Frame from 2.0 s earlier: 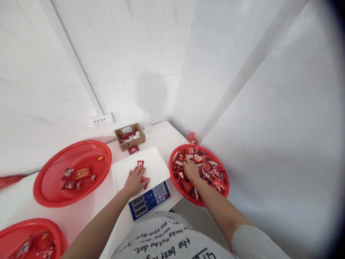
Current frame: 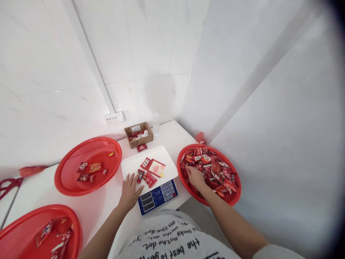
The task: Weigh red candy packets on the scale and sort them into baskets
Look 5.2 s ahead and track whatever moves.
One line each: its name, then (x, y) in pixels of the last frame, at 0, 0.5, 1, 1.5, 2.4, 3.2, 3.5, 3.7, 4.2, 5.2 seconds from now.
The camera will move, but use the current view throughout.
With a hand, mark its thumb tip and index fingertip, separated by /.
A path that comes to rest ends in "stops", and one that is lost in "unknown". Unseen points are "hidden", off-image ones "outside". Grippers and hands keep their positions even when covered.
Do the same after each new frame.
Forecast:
large red and cream packet: (157, 168) (157, 168) (154, 168) (157, 169) (155, 171) hidden hidden hidden (147, 177) (147, 177)
red candy with white label: (146, 163) (146, 163) (145, 163) hidden hidden (159, 169) (157, 173) stops
dark red candy packet: (140, 176) (140, 174) hidden hidden hidden hidden hidden hidden (150, 162) (150, 162)
red candy with pale lettering: hidden (162, 168) (154, 174) (156, 173) hidden hidden hidden hidden (138, 175) (145, 171)
left hand: (141, 185)/(139, 175) (145, 185)/(142, 174) (154, 180)/(149, 167) (160, 173)/(154, 163) (158, 177)/(157, 164) (159, 176)/(157, 164) (157, 178)/(158, 168) (151, 176)/(151, 166) (96, 196)/(90, 189) (150, 183)/(148, 172)
right hand: (189, 171)/(185, 170) (171, 165)/(168, 160) (158, 180)/(156, 169) (176, 179)/(176, 170) stops

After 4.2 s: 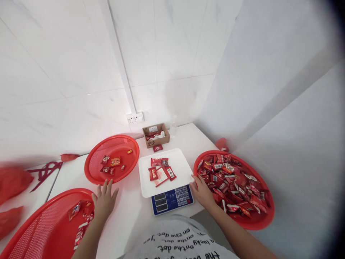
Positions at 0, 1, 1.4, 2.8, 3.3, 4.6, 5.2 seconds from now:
large red and cream packet: (161, 177) (161, 177) (166, 178) (161, 177) (161, 177) (165, 179) (151, 170)
red candy with white label: (170, 173) (170, 173) (170, 173) (170, 173) (170, 173) (170, 173) (170, 180)
small red candy packet: (156, 163) (156, 163) (156, 163) (156, 163) (156, 163) hidden (167, 163)
red candy with pale lettering: (154, 173) (160, 171) hidden (160, 172) (160, 172) hidden hidden
left hand: (116, 187)/(112, 179) (165, 183)/(163, 172) (170, 168)/(164, 159) (142, 192)/(139, 182) (146, 191)/(144, 181) (167, 168)/(163, 159) (172, 172)/(169, 160)

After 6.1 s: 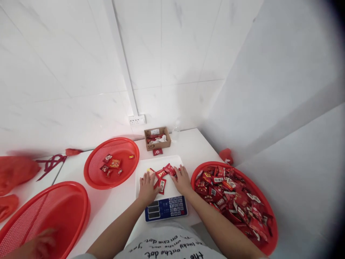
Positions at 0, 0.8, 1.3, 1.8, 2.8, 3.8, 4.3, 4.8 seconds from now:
red plastic basket: (112, 163) (112, 163) (112, 163) (112, 163) (112, 163) (102, 186) (27, 237) (27, 237)
red plastic basket: (46, 223) (46, 223) (46, 223) (46, 223) (46, 223) (31, 216) (34, 192) (95, 174)
red candy with white label: (162, 186) (162, 181) (165, 182) (164, 181) (163, 178) stops
left hand: (160, 185)/(154, 173) (160, 181)/(155, 172) (158, 182)/(155, 173) (143, 187)/(144, 176) (100, 192)/(96, 186) (78, 189)/(64, 181) (69, 196)/(69, 180) (72, 207)/(84, 195)
right hand: (173, 177)/(174, 168) (174, 194)/(168, 180) (167, 191)/(163, 177) (156, 179)/(159, 170) (189, 190)/(192, 181) stops

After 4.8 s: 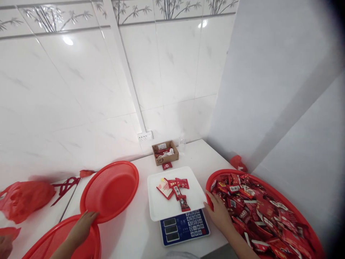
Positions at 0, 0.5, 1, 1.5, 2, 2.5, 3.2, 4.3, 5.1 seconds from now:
large red and cream packet: (165, 188) (165, 188) (163, 183) (169, 196) (168, 201) (168, 204) (129, 186) stops
red candy with white label: (177, 191) (177, 191) (178, 189) (179, 186) (179, 184) (169, 192) (164, 193) (151, 202) hidden
left hand: (88, 228)/(98, 215) (135, 209)/(141, 198) (174, 199)/(170, 182) (168, 202)/(170, 189) (165, 202)/(163, 188) (164, 206)/(163, 190) (151, 186)/(152, 185) (142, 188)/(152, 187) (171, 204)/(173, 199)
right hand: (206, 202)/(206, 192) (187, 208)/(185, 192) (174, 197)/(173, 184) (179, 189)/(176, 187) (179, 180)/(177, 183) (167, 196)/(166, 188) (163, 198)/(165, 197) (173, 185)/(170, 178) (168, 203)/(165, 197)

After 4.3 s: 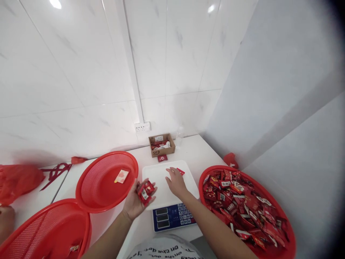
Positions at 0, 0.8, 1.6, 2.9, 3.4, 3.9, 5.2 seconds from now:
red and white candy packet: hidden hidden hidden (190, 175) (175, 177) stops
flat red candy packet: hidden hidden hidden (195, 188) (169, 180) stops
left hand: (137, 179)/(147, 179) (166, 196)/(167, 190) (131, 188)/(134, 182) (151, 195)/(152, 194) (153, 202)/(152, 198) (169, 200)/(171, 185) (157, 196)/(159, 186)
right hand: (168, 177)/(165, 170) (163, 194)/(159, 189) (204, 195)/(208, 185) (193, 176)/(193, 173) (204, 187)/(203, 181) (209, 194)/(209, 182) (200, 184)/(202, 176)

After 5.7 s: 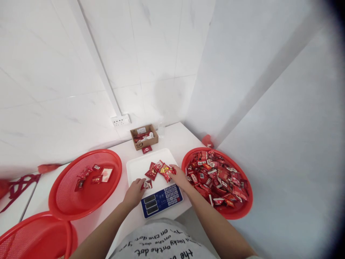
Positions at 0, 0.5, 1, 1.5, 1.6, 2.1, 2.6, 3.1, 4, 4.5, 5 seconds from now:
red plastic basket: (38, 239) (38, 239) (38, 239) (38, 239) (38, 239) (38, 239) (38, 239) (38, 239) (38, 239) (38, 239) (78, 228)
red plastic basket: (86, 184) (86, 184) (86, 184) (86, 184) (86, 184) (86, 184) (86, 184) (86, 184) hidden hidden (34, 193)
large red and cream packet: (107, 175) (107, 175) (107, 175) (107, 175) (107, 175) (107, 175) (107, 175) (107, 175) hidden hidden (62, 180)
red and yellow candy packet: (167, 172) (163, 176) (162, 175) (164, 178) (162, 179) (158, 177) (158, 179) (155, 179) stops
dark red candy with white logo: (147, 184) (146, 179) (149, 185) hidden hidden hidden hidden (142, 179) stops
left hand: (144, 188)/(146, 179) (147, 183)/(145, 175) (149, 183)/(151, 179) (162, 184)/(165, 175) (160, 183)/(164, 178) (162, 179)/(160, 167) (162, 186)/(163, 173) (130, 180)/(126, 171) unknown
right hand: (170, 173)/(169, 165) (166, 179)/(163, 171) (190, 170)/(193, 163) (183, 185)/(186, 176) stops

